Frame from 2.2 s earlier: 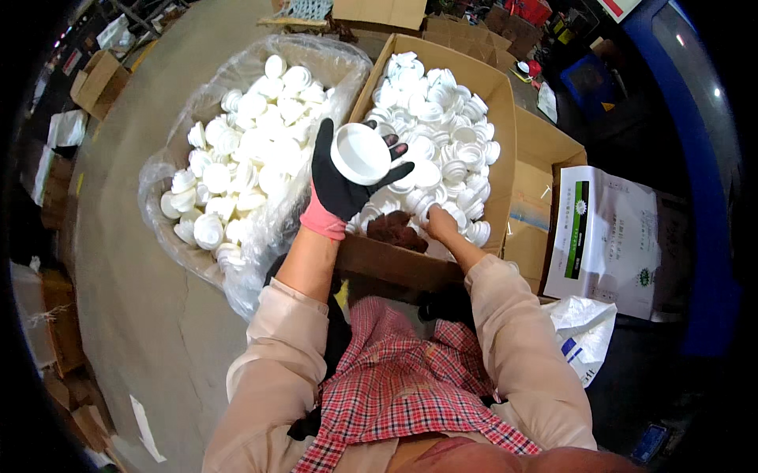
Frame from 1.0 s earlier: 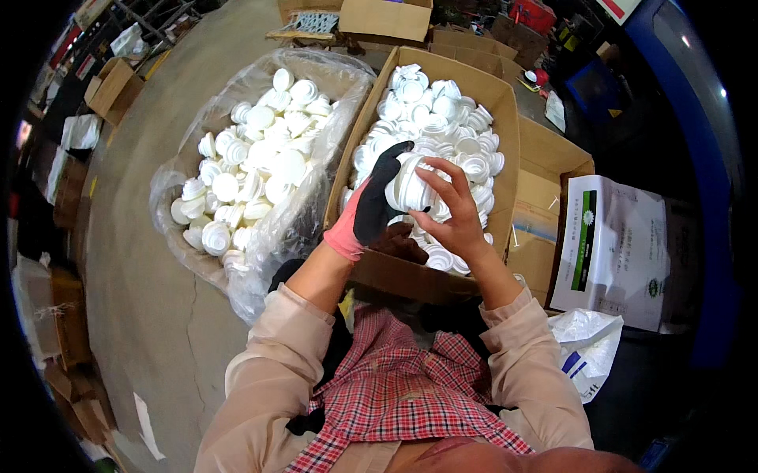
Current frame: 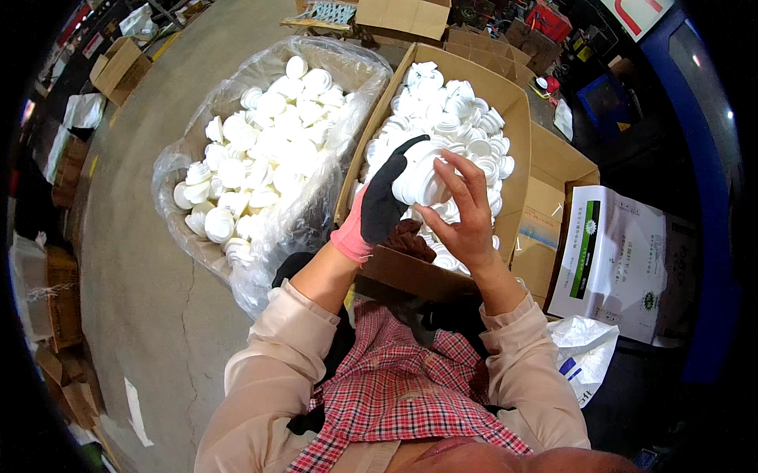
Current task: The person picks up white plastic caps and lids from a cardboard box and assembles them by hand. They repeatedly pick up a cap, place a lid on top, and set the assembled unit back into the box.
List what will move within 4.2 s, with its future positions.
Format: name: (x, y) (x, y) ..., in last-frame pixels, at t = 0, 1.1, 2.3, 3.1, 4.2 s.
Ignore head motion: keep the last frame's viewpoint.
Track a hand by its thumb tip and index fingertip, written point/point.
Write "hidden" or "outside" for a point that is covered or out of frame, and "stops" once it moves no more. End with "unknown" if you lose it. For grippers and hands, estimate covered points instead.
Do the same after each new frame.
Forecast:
brown cloth: (410, 240) (410, 240) (465, 170) (445, 231) (445, 231)
white plastic cap: (411, 174) (450, 188) (425, 179) (424, 177) (420, 193)
white stepped plastic lid: (428, 175) (455, 184) hidden (424, 173) hidden
left hand: (402, 164)/(424, 145) (434, 208)/(427, 175) (428, 188)/(426, 165) (409, 161)/(427, 158) (416, 189)/(421, 178)
right hand: (427, 208)/(437, 164) (490, 159)/(466, 169) (456, 173)/(459, 162) (433, 222)/(458, 155) (416, 230)/(441, 163)

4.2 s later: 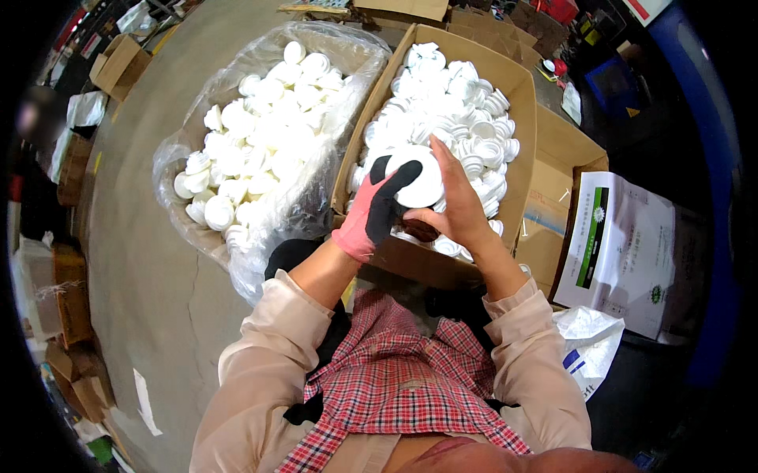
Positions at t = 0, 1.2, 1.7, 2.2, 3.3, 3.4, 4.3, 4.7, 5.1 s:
brown cloth: (418, 227) (418, 227) (422, 209) (433, 178) (436, 204) (432, 212) (412, 219) stops
white plastic cap: (413, 176) hidden (290, 143) (378, 146) hidden hidden hidden hidden hidden
white plastic cap: (524, 270) (524, 270) (524, 270) (524, 270) (524, 270) (524, 270) (524, 270) (536, 243) (545, 218)
white plastic cap: hidden hidden hidden hidden hidden hidden (510, 275) (524, 254) (543, 224)
left hand: (408, 172)/(414, 161) (361, 126)/(345, 104) (292, 150)/(275, 131) (381, 159)/(357, 128) (309, 156)/(277, 135) (298, 138)/(302, 139) (422, 166)/(423, 161) (428, 177)/(430, 167) (430, 172)/(429, 165)
right hand: (410, 215)/(434, 145) (490, 225)/(492, 216) (430, 231)/(428, 206) (447, 170)/(449, 159) (433, 208)/(428, 193) (443, 210)/(438, 189) (499, 280)/(518, 265) (477, 269)/(478, 264) (544, 222)/(554, 212)

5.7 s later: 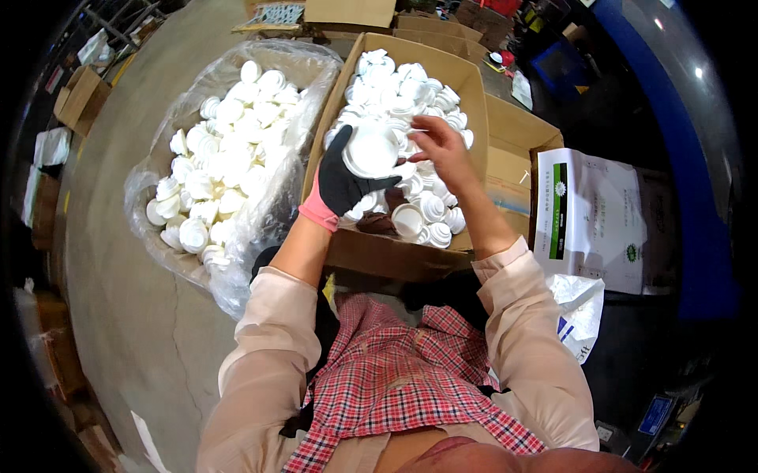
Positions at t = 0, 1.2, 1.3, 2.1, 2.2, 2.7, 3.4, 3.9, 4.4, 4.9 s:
brown cloth: (380, 218) (385, 178) (390, 182) (387, 201) (399, 204) (417, 227) (386, 191) (419, 186) (373, 217) (376, 219)
white plastic cap: (371, 151) (381, 154) (379, 155) (366, 147) (354, 153) (370, 196) stops
white plastic cap: (407, 220) (407, 220) (407, 220) (407, 220) (407, 220) (396, 199) (379, 171) (390, 181) (353, 139) (358, 149)
left hand: (392, 175)/(376, 136) (377, 156)/(380, 137) (379, 157)/(384, 137) (361, 137)/(367, 127) (352, 144)/(357, 134) (363, 157)/(350, 146) (383, 172)/(376, 141) (393, 171)/(404, 162) (327, 131)/(354, 121) (315, 124)/(373, 123)
right hand: (414, 136)/(411, 120) (392, 193)/(387, 171) (396, 192)/(390, 174) (396, 192)/(395, 175) (409, 198)/(404, 183) (412, 230)/(406, 224) (386, 191)/(385, 172) (405, 177)/(401, 158) (381, 212)/(379, 187) (447, 175)/(448, 170)

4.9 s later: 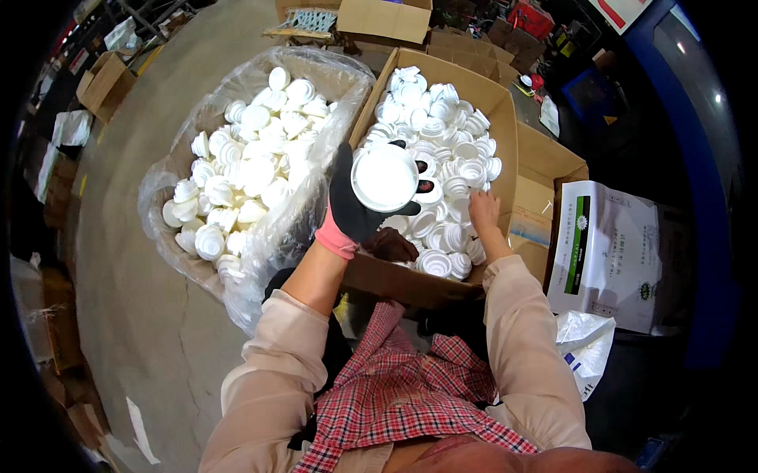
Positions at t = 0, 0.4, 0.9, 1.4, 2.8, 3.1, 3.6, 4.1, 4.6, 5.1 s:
white plastic cap: (392, 221) (392, 221) (392, 221) (392, 221) (392, 221) (393, 207) (386, 177) (406, 188) (424, 192) (417, 190)
white plastic cap: (385, 177) (400, 189) (411, 189) (419, 195) hidden hidden hidden hidden hidden hidden
white stepped plastic lid: (480, 189) (439, 195) (448, 198) (444, 200) hidden hidden hidden hidden hidden hidden
white stepped plastic lid: hidden hidden hidden hidden hidden hidden hidden (457, 195) (452, 198) (440, 194)
left hand: (342, 148)/(402, 151) (419, 208)/(409, 168) (428, 203)/(423, 165) (438, 215)/(435, 165) (319, 166)/(328, 154) (389, 189)/(375, 166) (380, 183)/(391, 168) (429, 210)/(422, 170) (434, 235)/(435, 172) (435, 212)/(428, 165)
right hand: (471, 202)/(471, 197) (449, 223)/(454, 192) (437, 224)/(465, 174) (435, 227)/(460, 183) (407, 216)/(411, 205) (408, 204)/(410, 200) (445, 258)/(448, 249) (470, 203)/(472, 186) (443, 223)/(460, 173) (430, 226)/(449, 173)

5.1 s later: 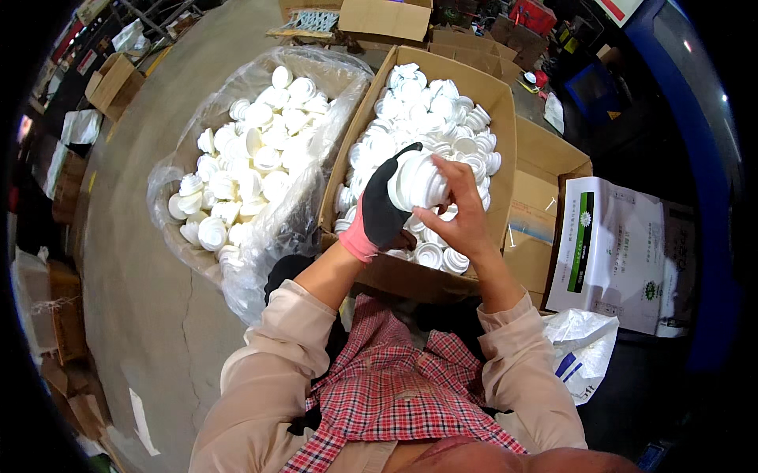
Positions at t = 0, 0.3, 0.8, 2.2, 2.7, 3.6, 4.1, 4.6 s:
white plastic cap: (409, 181) (409, 181) (409, 183) (395, 180) (387, 189) hidden hidden hidden
white stepped plastic lid: (425, 182) (423, 183) (422, 184) (399, 178) (386, 188) hidden hidden hidden
white plastic cap: hidden hidden hidden (526, 236) (526, 236) (526, 236) (531, 248) (554, 203)
white plastic cap: hidden hidden hidden (526, 263) (526, 263) (530, 260) (534, 280) (539, 217)
left hand: (421, 200)/(415, 155) (418, 200)/(416, 154) (415, 198)/(413, 154) (378, 165)/(397, 162) (377, 194)/(369, 164) (385, 185)/(391, 179) (425, 233)/(435, 208) (432, 222)/(436, 213)
right hand: (416, 214)/(434, 161) (413, 210)/(435, 161) (412, 214)/(431, 162) (399, 221)/(417, 158) (389, 217)/(397, 168) (524, 256)/(537, 249) (513, 256)/(522, 255) (543, 219)/(541, 227)

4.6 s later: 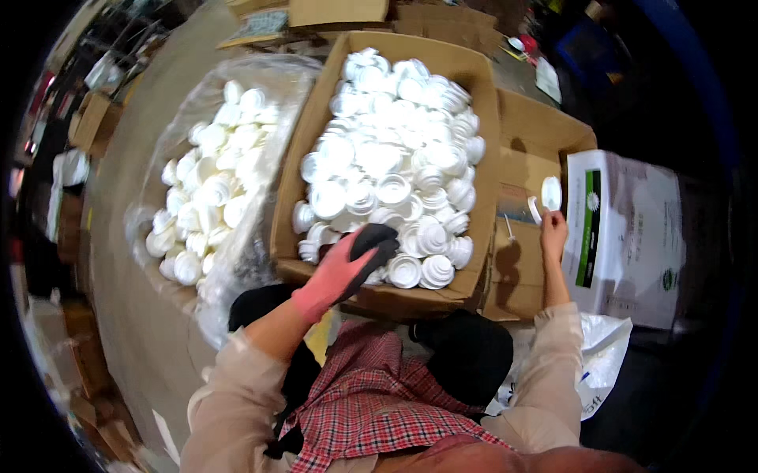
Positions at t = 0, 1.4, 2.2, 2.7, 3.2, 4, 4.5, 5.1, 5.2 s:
brown cloth: (330, 248) (330, 248) (330, 248) (351, 249) (365, 227) (360, 250) (360, 242) (360, 176) (341, 184)
white plastic cap: (551, 193) (374, 206) (278, 196) (293, 208) (296, 195) (334, 242) (280, 193) hidden hidden
white plastic cap: (534, 209) hidden hidden hidden hidden hidden hidden (335, 166) (310, 180)
left hand: (383, 252)/(389, 237) (364, 225)/(347, 188) (223, 189)/(282, 154) (315, 225)/(292, 172) (305, 200)/(304, 163) (333, 233)/(349, 199) (262, 187)/(267, 168) (309, 219)/(296, 203) (308, 215)/(296, 198)
right hand: (540, 210)/(539, 218) (429, 173)/(418, 181) (417, 268)/(422, 249) (367, 236)/(369, 233) (371, 222)/(368, 190) (367, 217)/(363, 201) (360, 233)/(353, 220) (329, 172)/(337, 155) (332, 176)/(338, 162)

